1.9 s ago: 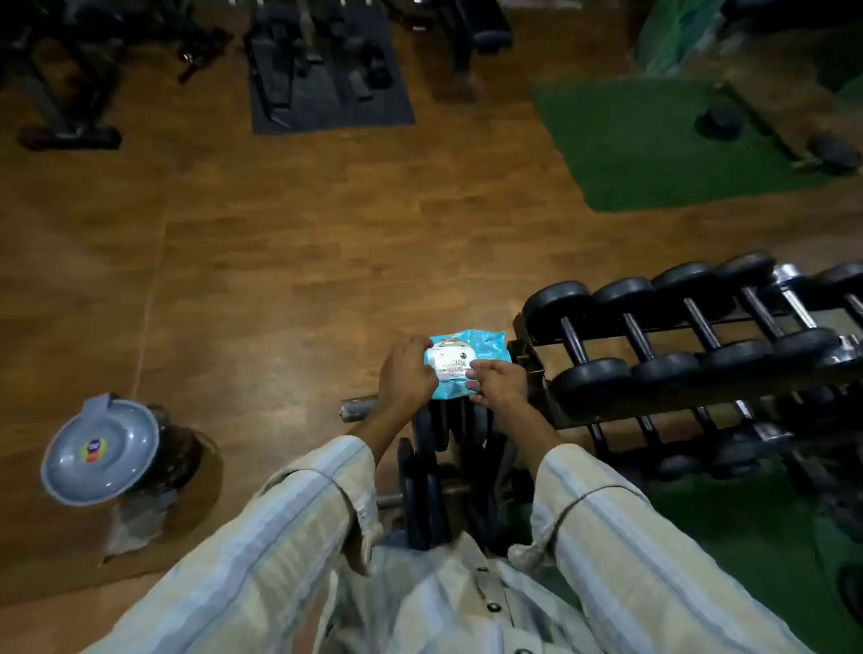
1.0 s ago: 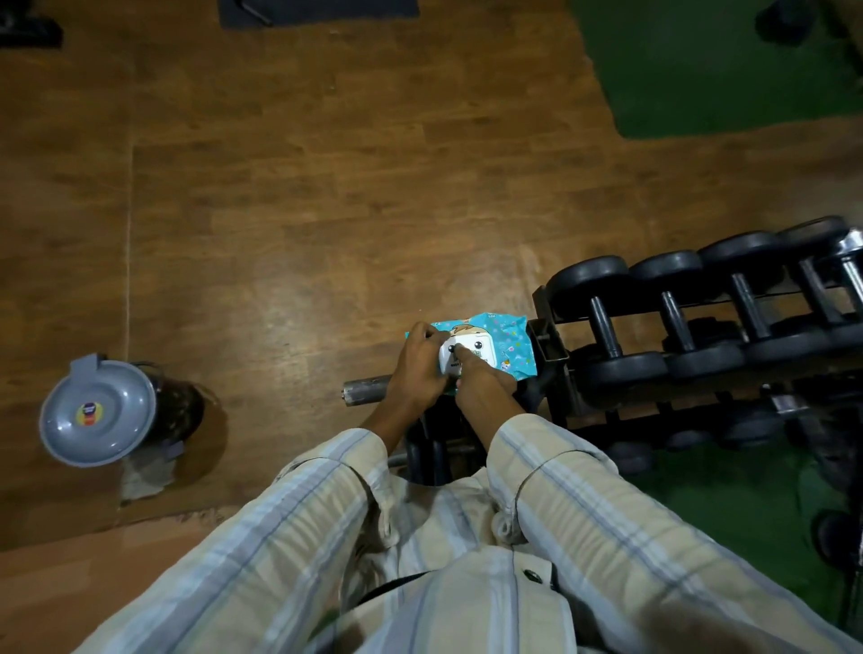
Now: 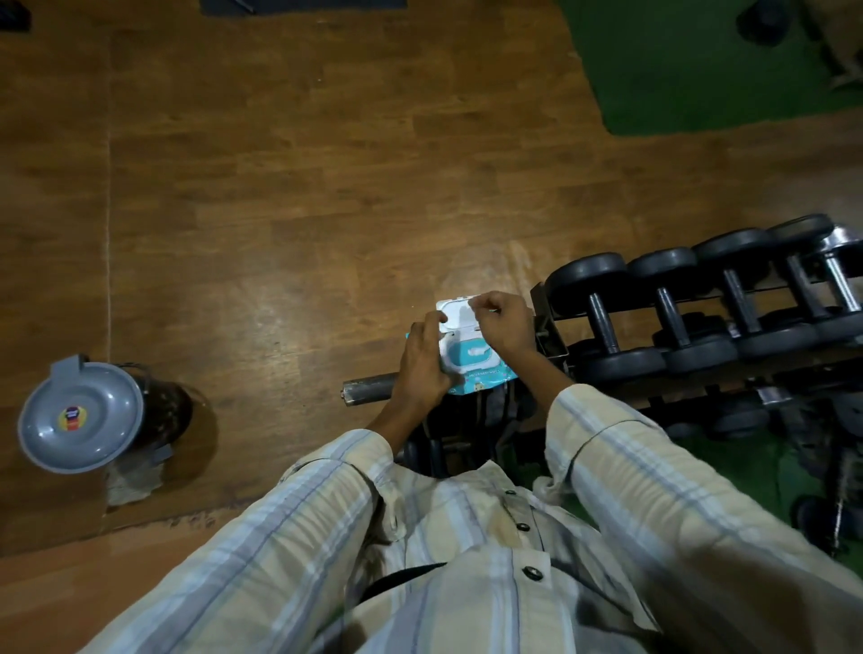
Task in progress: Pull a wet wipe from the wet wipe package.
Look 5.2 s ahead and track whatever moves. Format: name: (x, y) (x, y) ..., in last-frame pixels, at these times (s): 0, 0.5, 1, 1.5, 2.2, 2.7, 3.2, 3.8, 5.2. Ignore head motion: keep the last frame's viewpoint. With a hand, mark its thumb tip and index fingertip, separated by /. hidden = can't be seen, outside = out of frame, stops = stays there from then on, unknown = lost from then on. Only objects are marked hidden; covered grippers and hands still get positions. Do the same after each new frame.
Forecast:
turquoise wet wipe package: (471, 355) (468, 350) (468, 352) (470, 354) (474, 358) (470, 353) (471, 338) (479, 381) (485, 388)
white wet wipe: hidden hidden hidden (482, 352) (499, 341) (482, 341) (465, 350) (465, 357) (499, 360)
left hand: (465, 384)/(446, 325) (465, 380)/(452, 325) (462, 377)/(454, 326) (474, 362)/(458, 326) (464, 368)/(461, 328) (481, 353)/(471, 342) (455, 342)/(454, 342) (457, 357)/(452, 352) (487, 349)/(490, 347)
right hand: (476, 312)/(469, 310) (487, 354)/(486, 347) (496, 357)/(490, 352) (497, 351)/(491, 350) (517, 335)/(518, 328) (505, 338)/(493, 334) (496, 361)/(477, 354) (498, 385)/(479, 376) (490, 349)/(489, 349)

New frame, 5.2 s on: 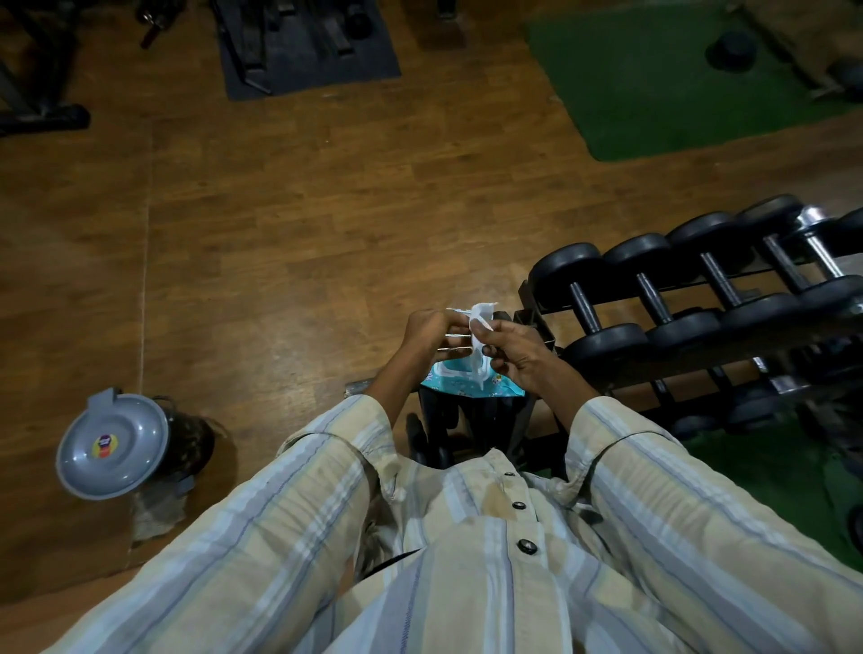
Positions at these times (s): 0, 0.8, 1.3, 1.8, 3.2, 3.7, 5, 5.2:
white wet wipe: (480, 338) (470, 339) (461, 348) (480, 337) (476, 315) (463, 333) (481, 342) (480, 336)
left hand: (468, 328)/(471, 328) (463, 334)/(460, 330) (458, 311)/(455, 325) (480, 306)/(474, 318) (444, 324)/(441, 321) (418, 330)/(421, 321) (447, 324)/(423, 323) (432, 315)/(435, 321)
right hand: (470, 328)/(471, 330) (484, 336)/(490, 319) (473, 325)/(475, 327) (463, 327)/(474, 329) (515, 321)/(503, 320) (523, 324)/(515, 321) (528, 319)/(526, 322) (527, 322)/(523, 325)

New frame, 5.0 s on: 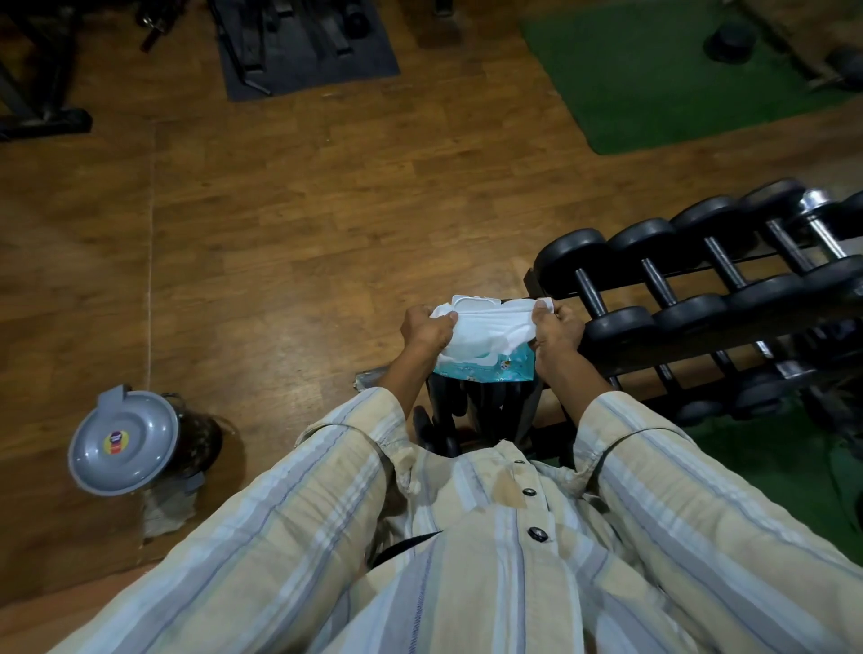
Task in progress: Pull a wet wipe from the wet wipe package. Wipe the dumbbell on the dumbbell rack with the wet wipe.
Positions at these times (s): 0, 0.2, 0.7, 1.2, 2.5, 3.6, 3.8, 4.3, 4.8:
turquoise wet wipe package: (483, 356) (483, 356) (483, 356) (483, 356) (474, 340) stops
white wet wipe: (489, 328) (488, 321) (474, 317) (462, 322) (456, 369) (538, 339) (568, 345) (630, 367) (620, 322)
left hand: (455, 309)/(431, 310) (441, 301)/(443, 306) (434, 298)/(438, 303) (415, 289)/(410, 296) (461, 346)/(429, 329) (515, 315)/(521, 319) (541, 325)/(547, 330) (603, 334)/(598, 354) (604, 304)/(610, 307)
right hand: (535, 304)/(533, 307) (535, 306)/(531, 309) (499, 315)/(501, 302) (508, 342)/(494, 333) (479, 354)/(482, 343) (552, 336)/(546, 331) (588, 352)/(584, 344) (636, 356)/(631, 350) (629, 317)/(624, 309)

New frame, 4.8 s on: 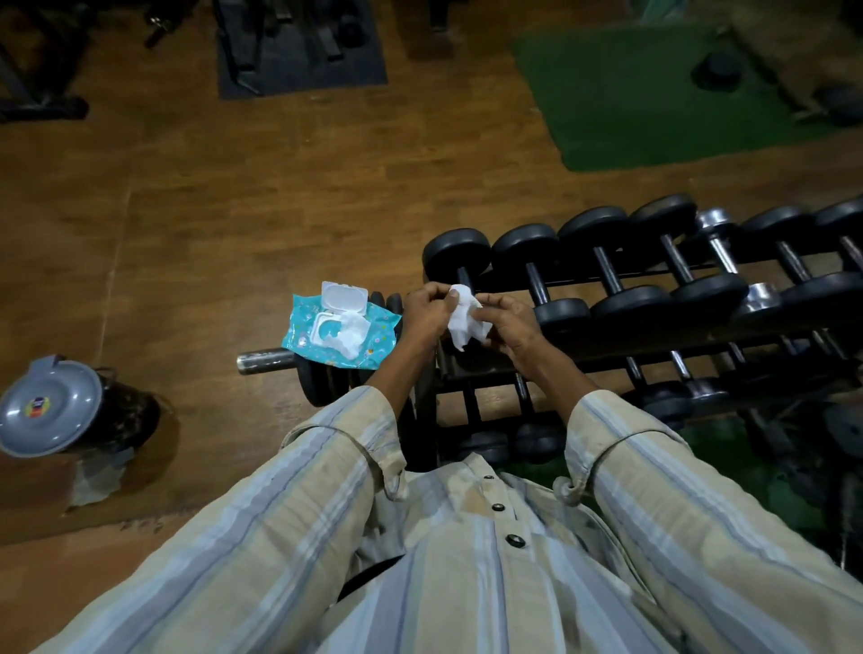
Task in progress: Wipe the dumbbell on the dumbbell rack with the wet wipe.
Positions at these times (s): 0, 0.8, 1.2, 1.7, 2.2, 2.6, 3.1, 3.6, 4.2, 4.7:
white wet wipe: (465, 317) (471, 281) (477, 300) (479, 309) (461, 311) (466, 303) (480, 302) (463, 282) (469, 304) (457, 266)
left hand: (452, 299)/(455, 301) (463, 274)/(467, 269) (444, 297)/(446, 290) (448, 302)/(442, 298) (449, 292)/(443, 298) (454, 304)/(461, 307) (463, 296)/(464, 301) (448, 299)/(450, 296) (446, 301)/(447, 298) (441, 294)/(443, 288)
right hand: (472, 313)/(473, 305) (480, 284)/(477, 277) (484, 304)/(485, 300) (486, 312)/(485, 309) (491, 315)/(485, 307) (489, 308)/(484, 307) (490, 299)/(479, 297) (469, 273)/(479, 271) (472, 308)/(486, 306) (465, 264)/(474, 273)

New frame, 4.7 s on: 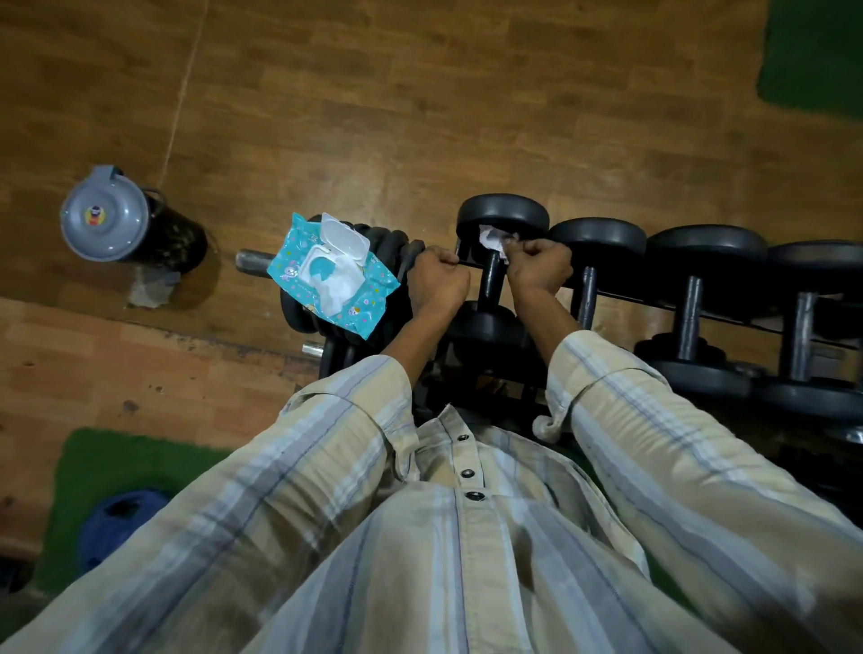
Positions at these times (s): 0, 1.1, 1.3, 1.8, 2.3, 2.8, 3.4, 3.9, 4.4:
white wet wipe: (494, 241) (496, 251) (501, 261) (499, 290) (485, 244) (491, 292) (510, 283) (529, 325) (586, 386)
left hand: (455, 275)/(462, 267) (493, 247)/(493, 241) (501, 263)/(502, 259) (496, 293)/(493, 290) (491, 249)/(483, 257) (501, 283)/(475, 276) (490, 283)/(497, 278) (503, 328)/(502, 323) (549, 385)/(552, 386)
right hand: (506, 241)/(511, 258) (533, 259)/(516, 254) (522, 253)/(512, 252) (527, 282)/(514, 271) (535, 283)/(524, 269) (512, 292)/(501, 278) (520, 291)/(515, 275) (538, 333)/(534, 318) (596, 398)/(597, 373)

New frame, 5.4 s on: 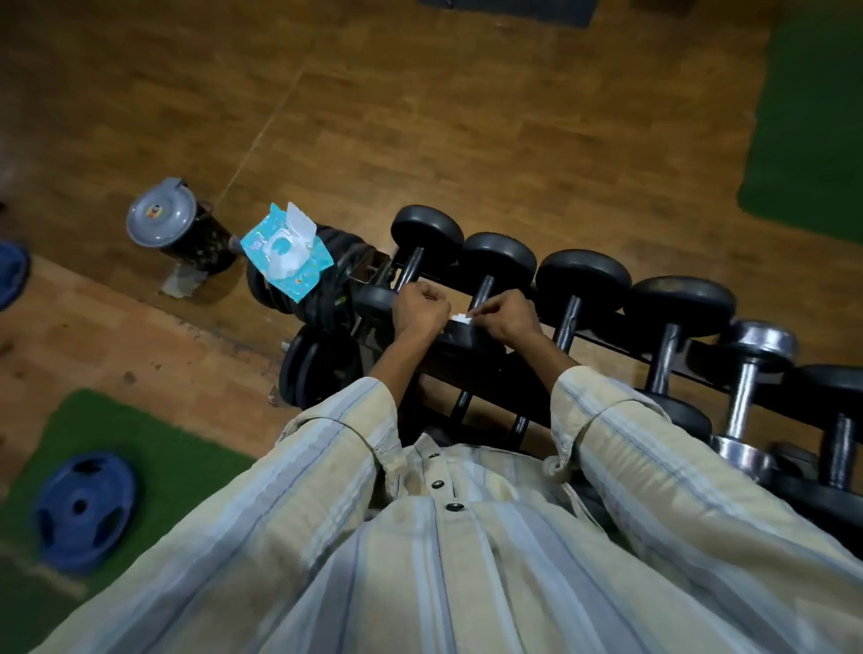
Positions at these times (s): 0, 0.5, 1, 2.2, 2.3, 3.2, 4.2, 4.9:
white wet wipe: (461, 320) (474, 323) (487, 325) (469, 320) (475, 318) (482, 327) (468, 281) hidden
left hand: (442, 309)/(446, 306) (430, 297)/(440, 295) (446, 289)/(451, 296) (464, 326)/(457, 317) (466, 322)/(461, 312) (460, 284)/(452, 294) (445, 277)/(446, 277) (449, 293)/(443, 291)
right hand: (472, 320)/(470, 319) (458, 316)/(453, 317) (500, 339)/(494, 326) (490, 325)/(480, 313) (482, 329)/(479, 315) (492, 338)/(495, 334) (493, 291)/(498, 289) (485, 327)/(493, 327)

